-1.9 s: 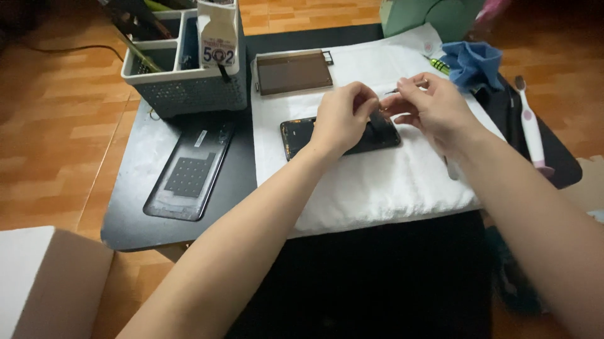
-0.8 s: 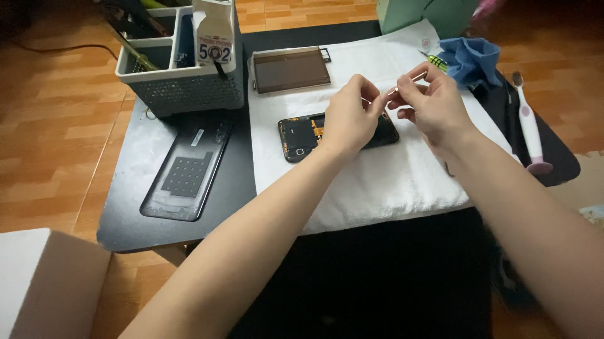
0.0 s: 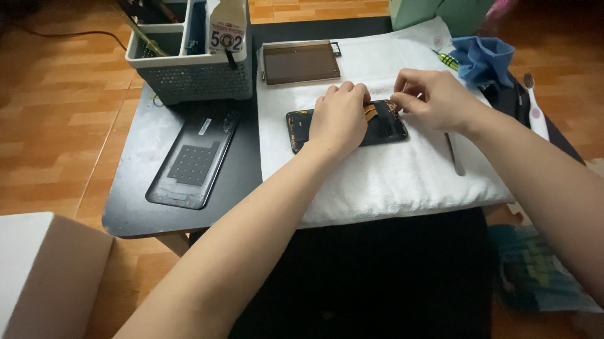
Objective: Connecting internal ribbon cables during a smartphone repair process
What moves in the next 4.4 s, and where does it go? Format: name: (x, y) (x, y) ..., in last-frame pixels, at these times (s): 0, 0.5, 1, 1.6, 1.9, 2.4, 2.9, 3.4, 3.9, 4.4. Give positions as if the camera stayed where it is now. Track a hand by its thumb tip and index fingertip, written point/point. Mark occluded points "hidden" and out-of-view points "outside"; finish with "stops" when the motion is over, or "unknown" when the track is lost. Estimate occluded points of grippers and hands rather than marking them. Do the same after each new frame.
right hand: (395, 97)/(396, 100) (396, 98)/(397, 100) (389, 94)/(410, 113) (393, 88)/(414, 109) (394, 89)/(404, 98) (411, 105)/(408, 103) (407, 105)/(405, 103) (406, 103)/(404, 103) (403, 102)/(404, 102) (397, 96)/(409, 102)

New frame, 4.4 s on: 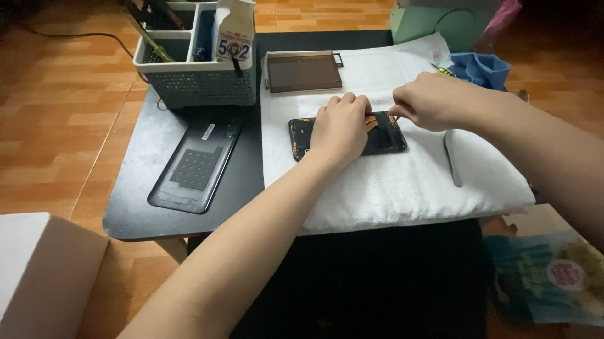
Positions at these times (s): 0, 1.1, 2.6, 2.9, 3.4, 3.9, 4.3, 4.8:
small thin metal screwdriver: (399, 115) (399, 116) (424, 121) (427, 125) (426, 127) (429, 124) (431, 114) (408, 93)
left hand: (356, 122)/(364, 114) (356, 122)/(364, 115) (334, 82)/(334, 82) (333, 82)/(333, 83) (321, 77)/(326, 80) (321, 73)/(320, 81) (347, 92)/(350, 98) (370, 90)/(366, 89)
right hand: (398, 107)/(409, 113) (394, 110)/(411, 111) (408, 120)/(412, 126) (410, 121)/(415, 130) (409, 124)/(413, 132) (411, 124)/(418, 124) (413, 118)/(420, 117) (395, 84)/(395, 96)

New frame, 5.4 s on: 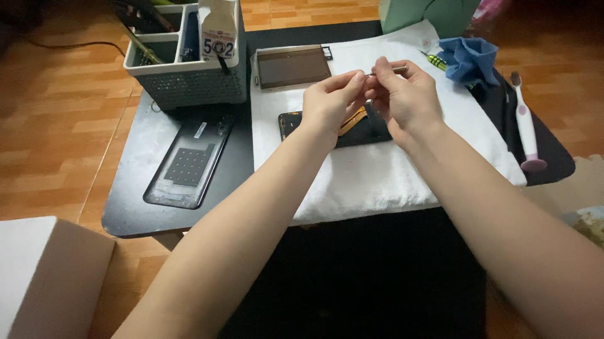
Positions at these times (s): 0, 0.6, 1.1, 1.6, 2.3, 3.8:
small thin metal screwdriver: (389, 72) (390, 61) (403, 95) (391, 104) stops
left hand: (363, 76)/(362, 74) (367, 72)/(364, 70) (355, 98)/(362, 97) (352, 107)/(358, 107) (351, 106)/(357, 107) (384, 123)/(379, 81)
right hand: (378, 58)/(379, 72) (379, 47)/(383, 66) (388, 100)/(392, 107) (378, 108)/(382, 111) (375, 110)/(386, 117) (373, 101)/(387, 121)

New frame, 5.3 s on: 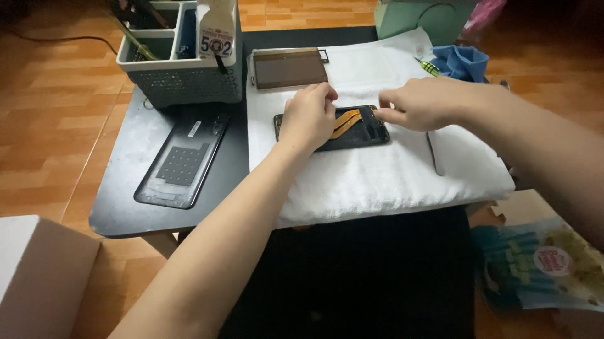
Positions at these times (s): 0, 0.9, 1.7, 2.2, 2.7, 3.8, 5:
left hand: (326, 103)/(334, 99) (327, 105)/(334, 99) (325, 107)/(333, 100) (325, 106)/(332, 104) (308, 70)/(320, 74) (310, 79)/(319, 79) (309, 79)/(323, 81)
right hand: (379, 113)/(391, 117) (381, 115)/(390, 116) (383, 118)/(391, 114) (373, 115)/(392, 118) (370, 96)/(378, 112) (377, 100)/(384, 119) (378, 101)/(385, 118)

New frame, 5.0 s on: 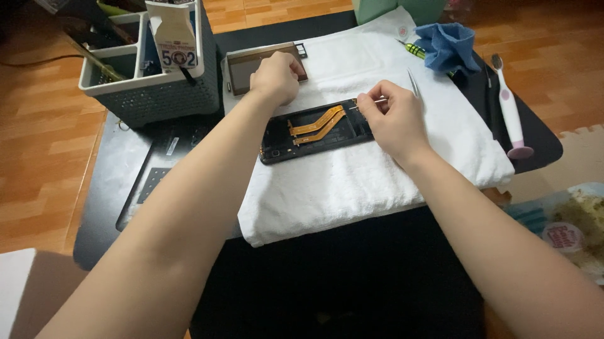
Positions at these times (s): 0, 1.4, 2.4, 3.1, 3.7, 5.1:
small thin metal screwdriver: (371, 103) (373, 103) (374, 103) (375, 102) (388, 83) (376, 71)
left hand: (288, 79)/(303, 78) (286, 86)/(303, 80) (300, 77)/(299, 78) (296, 76)/(296, 73) (310, 75)/(310, 76) (362, 89)/(346, 81)
right hand: (359, 97)/(369, 114) (360, 96)/(370, 114) (361, 96)/(369, 113) (361, 96)/(370, 113) (375, 79)/(376, 86) (369, 61)/(372, 74)

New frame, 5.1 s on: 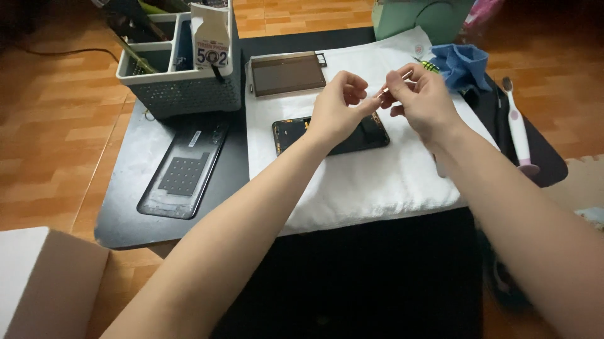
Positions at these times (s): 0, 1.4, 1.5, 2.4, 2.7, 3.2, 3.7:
small thin metal screwdriver: (394, 83) (373, 100) (374, 100) (376, 101) (375, 102) stops
left hand: (379, 99)/(364, 91) (324, 108)/(330, 108) stops
right hand: (388, 73)/(389, 85) (362, 96)/(366, 103) (362, 95)/(366, 102) (367, 92)/(370, 103) (366, 95)/(370, 106) (362, 96)/(367, 105) (361, 103)/(369, 108)

